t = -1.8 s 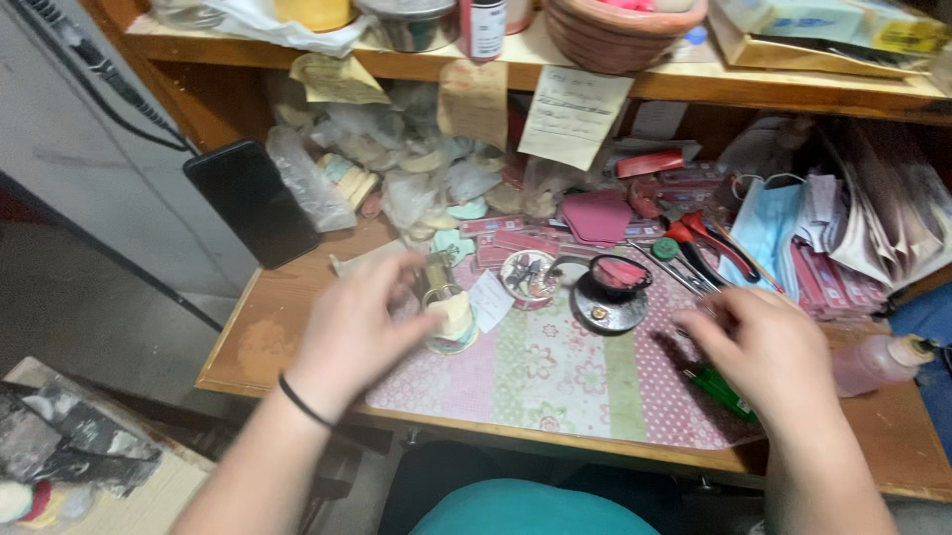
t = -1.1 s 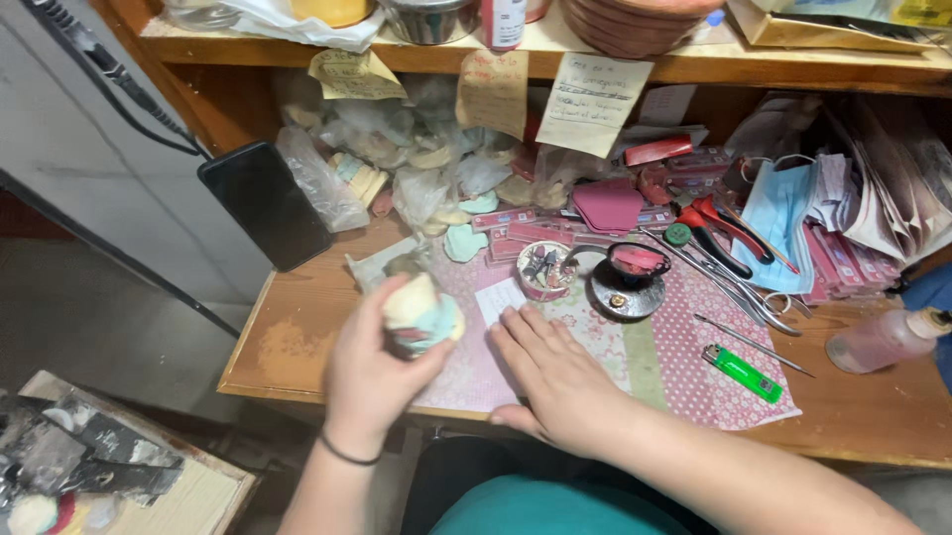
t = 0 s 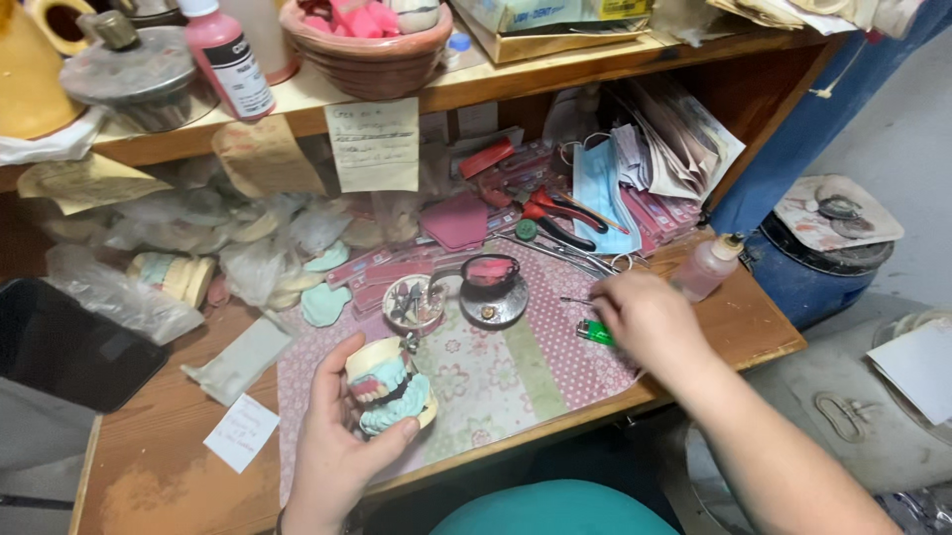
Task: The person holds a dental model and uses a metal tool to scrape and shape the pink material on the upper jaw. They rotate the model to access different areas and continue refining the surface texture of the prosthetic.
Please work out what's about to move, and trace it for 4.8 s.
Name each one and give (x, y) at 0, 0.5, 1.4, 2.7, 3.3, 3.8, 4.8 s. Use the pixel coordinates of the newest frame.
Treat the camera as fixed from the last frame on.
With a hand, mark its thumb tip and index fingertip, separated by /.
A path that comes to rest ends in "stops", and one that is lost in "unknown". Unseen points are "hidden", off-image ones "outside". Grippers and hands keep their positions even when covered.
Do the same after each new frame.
dental model on hinged articulator: (388, 386) (398, 386) (407, 389) (424, 393) (417, 394) (417, 396) (418, 404)
long metal wax carving tool: (556, 253) (547, 276) (517, 347) (528, 363) (515, 366) (532, 346) (514, 358)
left hand: (417, 421)/(364, 338) (431, 423)/(368, 339) (414, 378)/(392, 344) (419, 379)/(431, 337) (429, 379)/(426, 339) (427, 378)/(427, 339) (442, 384)/(442, 345)
right hand: (597, 302)/(596, 295) (554, 256)/(549, 250) (462, 363)/(473, 352) (473, 374)/(488, 368) (458, 377)/(474, 371) (480, 361)/(498, 355) (466, 374)/(479, 366)

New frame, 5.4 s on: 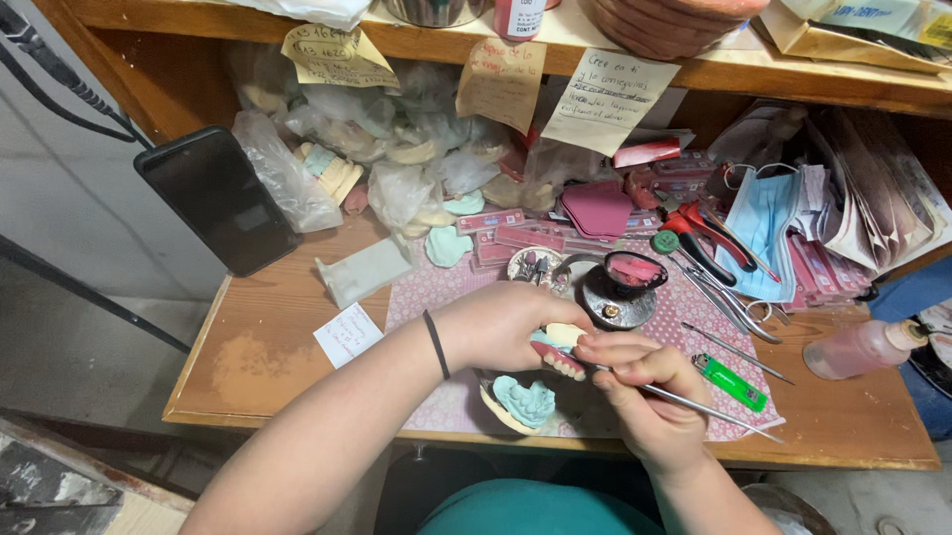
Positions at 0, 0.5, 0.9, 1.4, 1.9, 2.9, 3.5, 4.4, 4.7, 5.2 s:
dental model on hinged articulator: (535, 377) (537, 379) (549, 375) (563, 383) (564, 384) (558, 383) (537, 376) (539, 374) (542, 375) (540, 383)
long metal wax carving tool: (672, 398) (661, 400) (700, 383) (687, 422) (691, 426) (698, 425) (684, 373) (707, 330) (728, 322) (691, 393)
left hand: (570, 370)/(588, 336) (553, 360)/(589, 333) (551, 351)/(584, 325) (567, 360)/(583, 341) (573, 362)/(587, 343) (570, 370)/(591, 340) (554, 359)/(582, 330) (565, 364)/(586, 322) (563, 363)/(582, 323) (553, 359)/(586, 330)
right hand: (601, 380)/(624, 382) (590, 383)/(608, 382) (633, 370)/(651, 370) (614, 391)/(634, 396) (614, 391)/(640, 404) (625, 394)/(650, 407) (652, 366)/(662, 362) (690, 278)/(719, 287) (710, 265)/(744, 282) (620, 371)/(619, 359)

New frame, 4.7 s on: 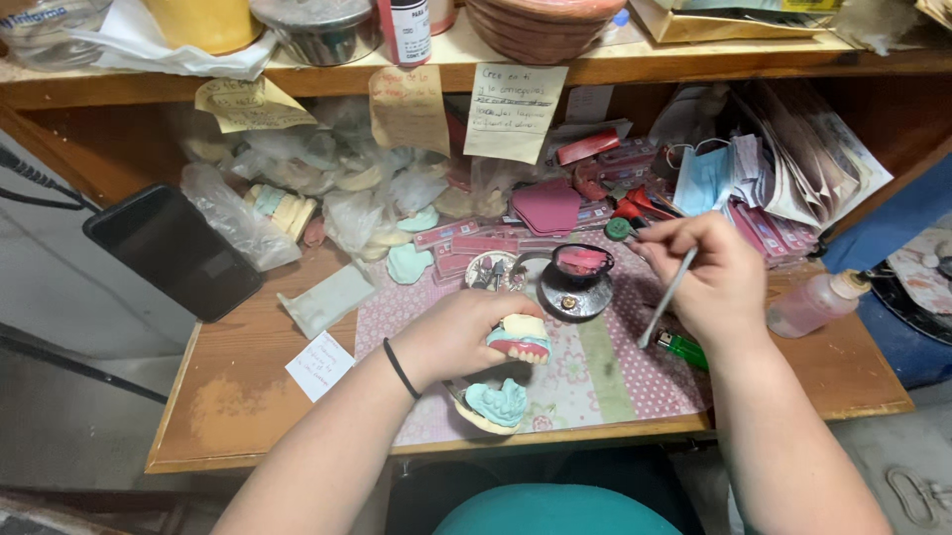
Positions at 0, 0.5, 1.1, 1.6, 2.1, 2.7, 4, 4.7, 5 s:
dental model on hinged articulator: (506, 374) (505, 383) (500, 385) (498, 384) (496, 383) (483, 384) (487, 382) (478, 376) (462, 371)
long metal wax carving tool: (668, 297) (638, 370) (628, 372) (613, 381) (610, 378) (600, 376) (676, 296) (715, 288) (664, 359)
left hand: (524, 360)/(537, 319) (515, 357)/(543, 326) (507, 358)/(538, 329) (515, 362)/(538, 328) (517, 362)/(538, 328) (519, 363)/(535, 329) (514, 369)/(535, 326) (518, 351)/(532, 305) (513, 319)/(515, 271)
right hand: (644, 245)/(676, 257) (572, 359)/(568, 348) (563, 370)/(581, 365) (549, 372)/(572, 368) (541, 372)/(560, 369) (526, 367)/(549, 365) (620, 245)/(632, 245) (653, 243)/(654, 221) (595, 328)/(577, 304)

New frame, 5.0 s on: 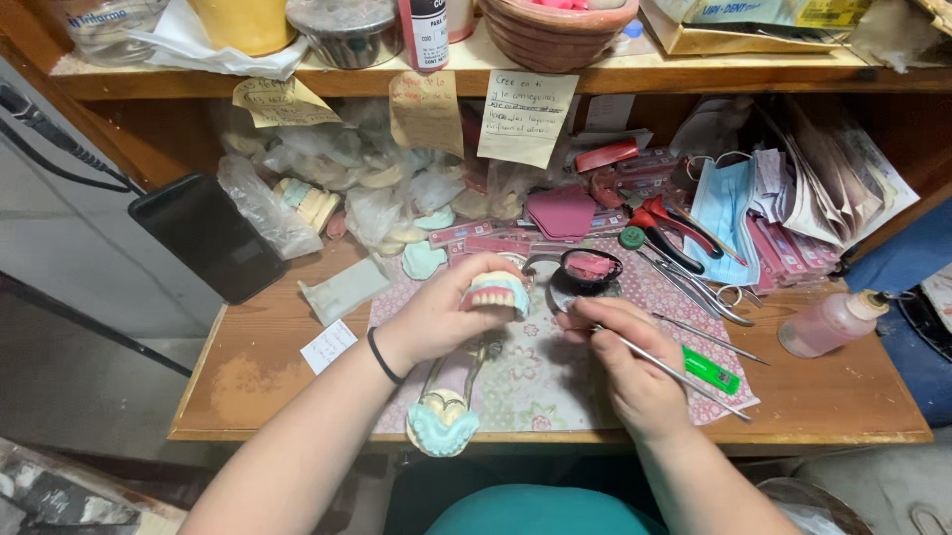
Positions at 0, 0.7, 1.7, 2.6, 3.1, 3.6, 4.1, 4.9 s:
dental model on hinged articulator: (464, 364) (462, 376) (460, 388) stops
long metal wax carving tool: (662, 366) (629, 333) (586, 329) (563, 343) (545, 359) (525, 369) (516, 378) (523, 371)
left hand: (516, 318)/(522, 272) (496, 287)/(506, 263) (470, 293)/(484, 278) (450, 305)/(461, 289) (438, 304)/(443, 286) (417, 295)/(432, 277) stops
right hand: (595, 330)/(580, 306) (569, 320)/(577, 311) (526, 315)/(545, 318) (488, 330)/(508, 331) (473, 332)/(497, 334) (452, 326)/(472, 336) (444, 330)/(463, 345) (459, 338)/(481, 348)

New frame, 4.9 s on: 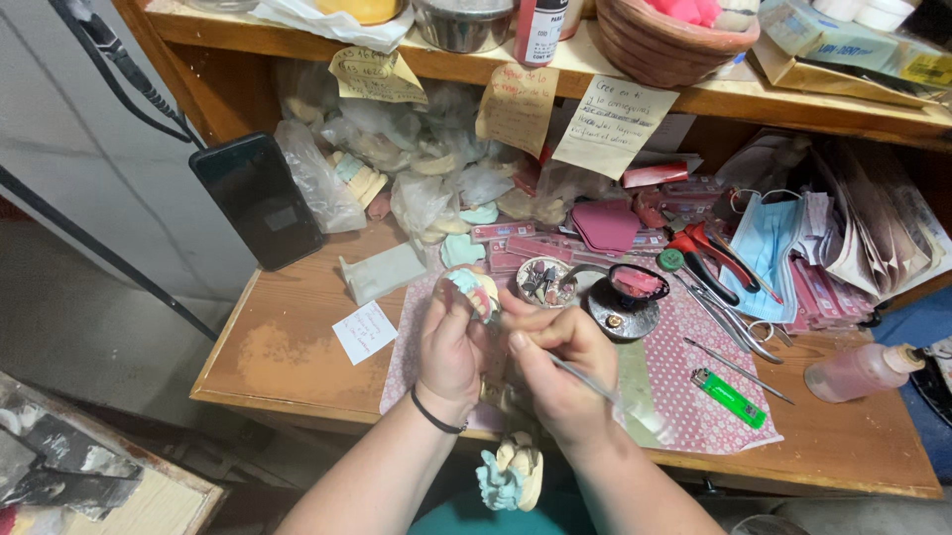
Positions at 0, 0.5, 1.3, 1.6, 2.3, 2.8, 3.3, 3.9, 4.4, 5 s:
long metal wax carving tool: (580, 379) (606, 376) (596, 409) (592, 406) (597, 381) (660, 363) (756, 283) (758, 285) (765, 338) (642, 379)
left hand: (463, 287)/(473, 271) (490, 295)/(502, 284) (485, 292)/(496, 283) (483, 290)/(497, 282) (508, 309)/(518, 293) (498, 300)/(511, 292) (495, 301)/(508, 294) (492, 302)/(509, 290) (496, 306)/(512, 292) (513, 311)/(530, 303)
right hand: (517, 337)/(538, 350) (535, 349)/(560, 347) (521, 358)/(542, 368) (518, 355)/(540, 368) (524, 328)/(549, 349) (591, 310)/(624, 332) (684, 283)/(702, 281) (706, 278)/(725, 284) (702, 284)/(734, 297) (571, 362)/(593, 359)

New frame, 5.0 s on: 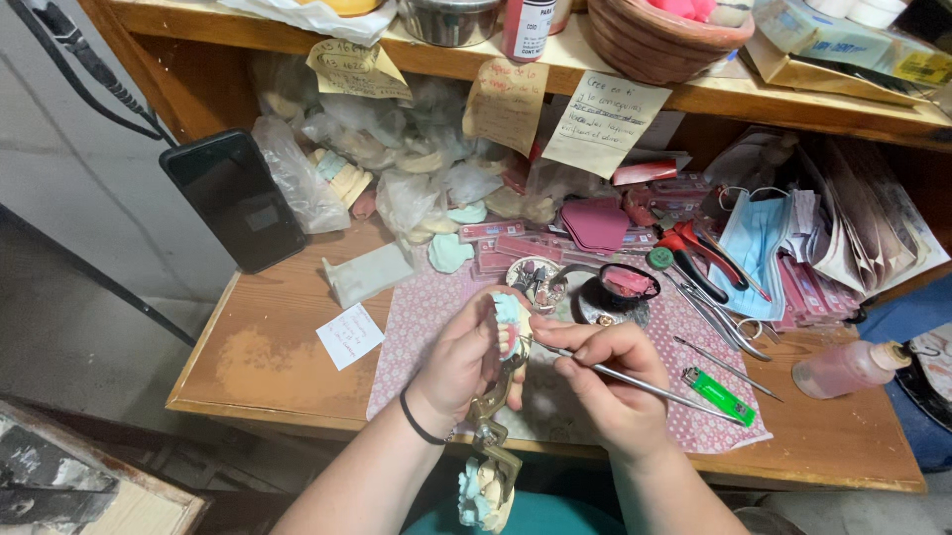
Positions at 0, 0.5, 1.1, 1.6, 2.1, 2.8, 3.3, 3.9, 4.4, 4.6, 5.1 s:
dental model on hinged articulator: (494, 409) (495, 411) (497, 409) (496, 413) (496, 415) (503, 416) (495, 403) (487, 374) (436, 346) (444, 356) (470, 328)
long metal wax carving tool: (637, 383) (632, 413) (616, 413) (621, 393) (612, 408) (614, 390) (752, 322) (781, 306) (751, 379) (752, 396) (606, 516)
left hand: (504, 313)/(521, 305) (508, 317)/(525, 308) (515, 318)/(524, 310) (511, 318)/(529, 311) (509, 321)/(528, 311) (525, 334)/(540, 321) (486, 301)/(509, 288) (494, 299)/(486, 266) (433, 289)/(424, 254) (458, 292)/(442, 257) (489, 283)/(514, 241)
right hand: (564, 366)/(587, 363) (554, 379)/(579, 385) (549, 374)/(573, 386) (565, 370)/(592, 372) (551, 373)/(578, 384) (560, 349)/(580, 361) (682, 294)/(712, 306) (709, 285)/(732, 292) (714, 343)/(740, 356) (714, 351)/(730, 352) (529, 462)/(511, 410)

